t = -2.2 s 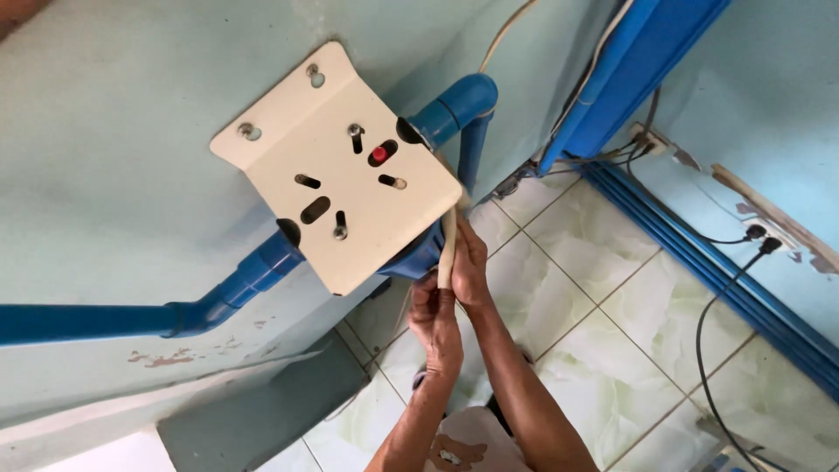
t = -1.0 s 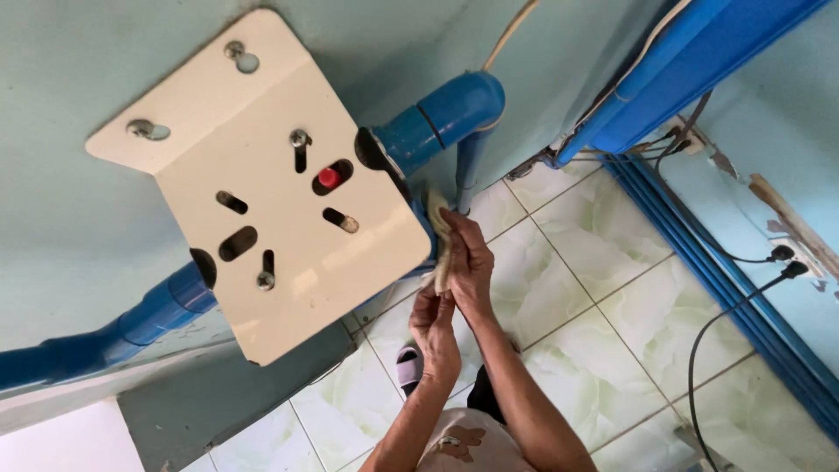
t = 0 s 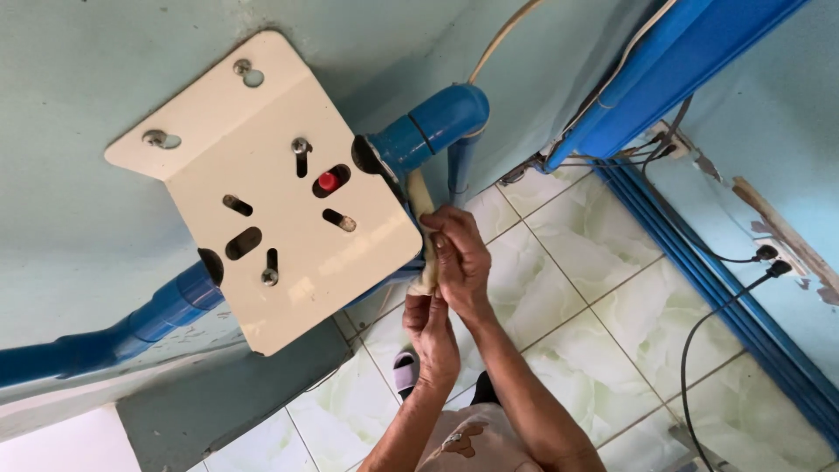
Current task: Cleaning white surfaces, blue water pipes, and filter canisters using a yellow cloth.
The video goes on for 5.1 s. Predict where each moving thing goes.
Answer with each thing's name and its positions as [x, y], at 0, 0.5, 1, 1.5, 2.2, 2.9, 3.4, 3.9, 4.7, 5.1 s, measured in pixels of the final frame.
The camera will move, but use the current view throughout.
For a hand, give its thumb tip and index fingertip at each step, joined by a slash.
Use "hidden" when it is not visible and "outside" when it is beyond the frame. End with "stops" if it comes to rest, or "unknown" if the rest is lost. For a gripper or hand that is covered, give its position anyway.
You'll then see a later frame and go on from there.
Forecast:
yellow cloth: [426, 236] [470, 271] [461, 192] [478, 191] [466, 218] [459, 227] [456, 241] [456, 217] [494, 217] [557, 69]
left hand: [437, 292]/[435, 278] [473, 301]/[469, 291] [461, 255]/[457, 237] [484, 242]/[483, 228] [473, 263]/[470, 250] [465, 257]/[460, 256] [461, 283]/[458, 275] [464, 263]/[459, 262] [494, 254]/[494, 244] [534, 153]/[520, 146]
right hand: [435, 237]/[425, 223] [484, 257]/[484, 239] [462, 211]/[462, 200] [493, 162]/[496, 138] [484, 200]/[483, 185] [469, 206]/[466, 195] [470, 231]/[470, 222] [464, 206]/[469, 187] [514, 200]/[515, 185] [583, 44]/[608, 17]

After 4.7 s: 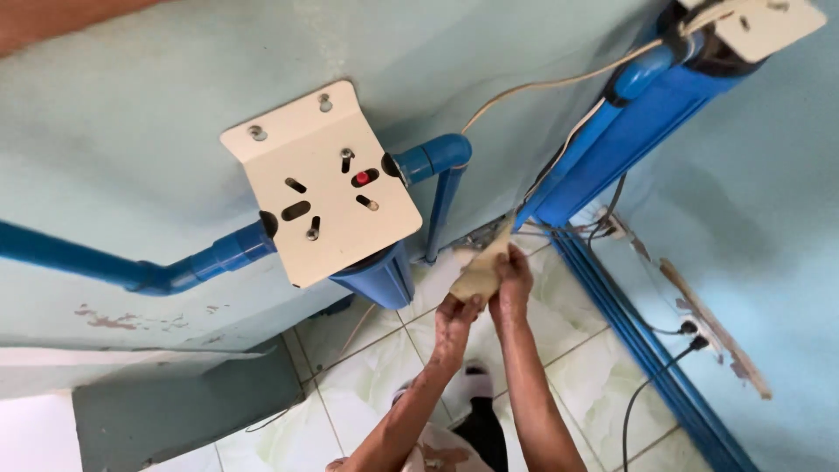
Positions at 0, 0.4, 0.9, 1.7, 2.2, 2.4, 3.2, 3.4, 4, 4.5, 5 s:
yellow cloth: [481, 271] [536, 175] [480, 218] [478, 242] [483, 156] [468, 151] [531, 140] [536, 157] [565, 127] [539, 172] [543, 165]
left hand: [479, 300]/[479, 292] [516, 227]/[507, 221] [493, 269]/[490, 255] [491, 288]/[490, 290] [482, 231]/[481, 221] [494, 240]/[490, 229] [502, 226]/[503, 219] [485, 242]/[490, 233] [503, 218]/[508, 214] [500, 242]/[501, 243] [504, 243]/[507, 238]
right hand: [498, 260]/[499, 249] [553, 163]/[570, 149] [500, 208]/[504, 193] [491, 233]/[485, 224] [492, 154]/[498, 125] [464, 177]/[453, 150] [523, 150]/[554, 118] [507, 176]/[537, 152] [524, 157]/[561, 120] [530, 191]/[550, 164] [508, 191]/[539, 160]

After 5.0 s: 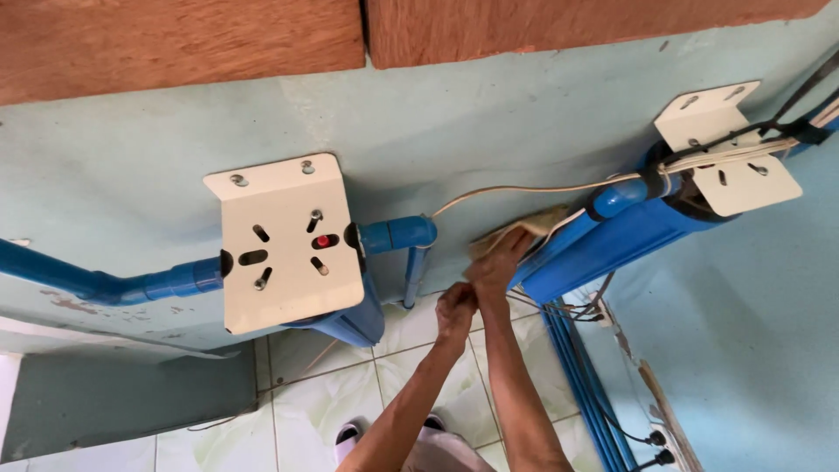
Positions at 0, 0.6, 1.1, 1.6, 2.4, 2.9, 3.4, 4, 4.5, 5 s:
yellow cloth: [524, 229] [501, 310] [474, 364] [477, 208] [252, 101] [329, 118] outside outside outside [385, 73]
left hand: [472, 295]/[476, 290] [497, 326]/[497, 305] [453, 323]/[459, 288] [426, 339]/[425, 268] [125, 294]/[119, 269] [5, 339]/outside outside outside outside [28, 312]/[14, 299]
right hand: [486, 246]/[521, 224] [534, 315]/[529, 291] [507, 337]/[496, 319] [458, 249]/[499, 162] [320, 81]/[358, 66] [355, 92]/[393, 74] outside outside [23, 195]/outside [398, 121]/[374, 116]

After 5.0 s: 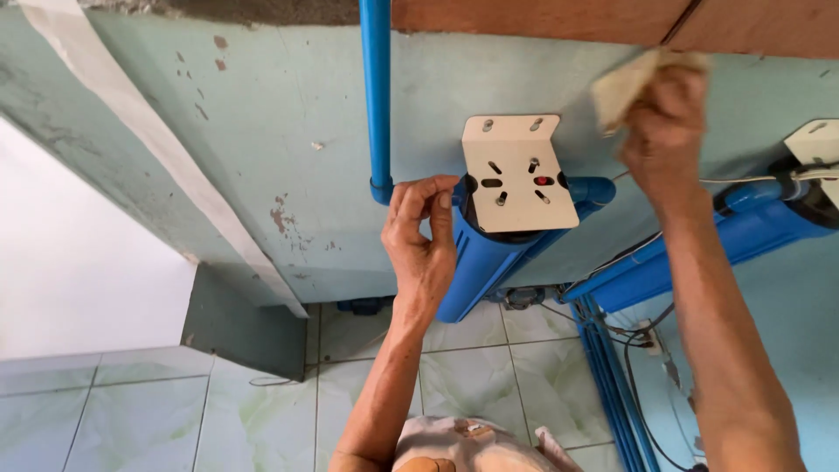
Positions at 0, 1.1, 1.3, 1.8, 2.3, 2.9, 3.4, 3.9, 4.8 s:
yellow cloth: [632, 84] [470, 133] [492, 136] [518, 135] [486, 138] [492, 148] [489, 153] [521, 148] [562, 324]
left hand: [441, 193]/[446, 182] [450, 196]/[456, 183] [436, 197]/[443, 183] [420, 204]/[425, 183] [428, 178]/[456, 121] [449, 158]/[459, 151] [458, 151]/[466, 134] [475, 152]/[498, 140] [527, 320]/[537, 308]
right hand: [627, 115]/[616, 110] [506, 176]/[466, 165] [518, 178]/[478, 165] [545, 182]/[507, 155] [504, 168]/[476, 158] [509, 161]/[486, 140] [519, 153]/[490, 129] [555, 151]/[520, 138] [584, 329]/[561, 310]

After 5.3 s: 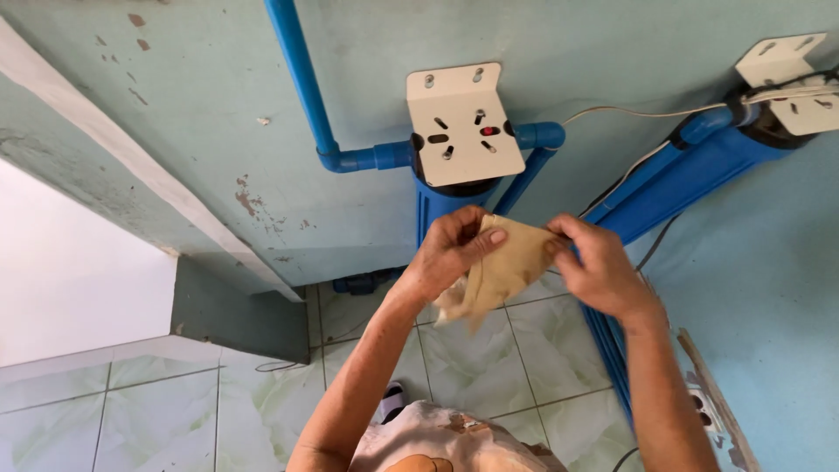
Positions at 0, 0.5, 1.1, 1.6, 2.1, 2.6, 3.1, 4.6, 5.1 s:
yellow cloth: [498, 266] [495, 272] [499, 286] [532, 217] [455, 175] [537, 278] [447, 172] [551, 209] [528, 232]
left hand: [502, 232]/[501, 233] [490, 228]/[485, 217] [466, 234]/[470, 238] [530, 271]/[533, 253] [516, 270]/[514, 253] [525, 274]/[524, 252] [498, 278]/[501, 265] [544, 210]/[548, 209] [533, 211]/[546, 200]
right hand: [551, 247]/[547, 236] [518, 269]/[512, 248] [521, 277]/[512, 273] [554, 173]/[558, 163] [476, 215]/[451, 181] [466, 211]/[441, 175] [455, 215]/[434, 175] [545, 137]/[496, 116] [472, 147]/[451, 119]

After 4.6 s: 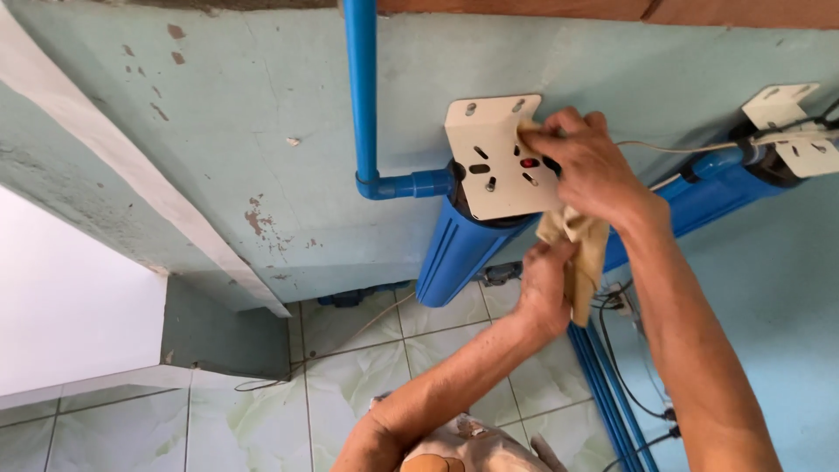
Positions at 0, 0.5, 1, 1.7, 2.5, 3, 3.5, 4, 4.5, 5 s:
yellow cloth: [579, 243] [562, 267] [587, 259] [547, 264] [540, 263] [553, 292] [557, 290] [492, 250] [503, 276] [535, 268]
left hand: [571, 242]/[574, 241] [567, 245]/[578, 235] [570, 238]/[592, 232] [536, 230]/[559, 221] [538, 247]/[555, 245] [548, 265]/[566, 260] [552, 279]/[572, 274] [509, 282]/[522, 273] [503, 274]/[519, 265] [523, 270]/[537, 260]
right hand: [577, 172]/[528, 148] [506, 178]/[484, 149] [552, 163]/[507, 145] [492, 158]/[454, 127] [508, 176]/[464, 167] [516, 205]/[467, 191] [561, 219]/[512, 208] [501, 254]/[473, 216] [522, 238]/[509, 200] [570, 229]/[557, 184]

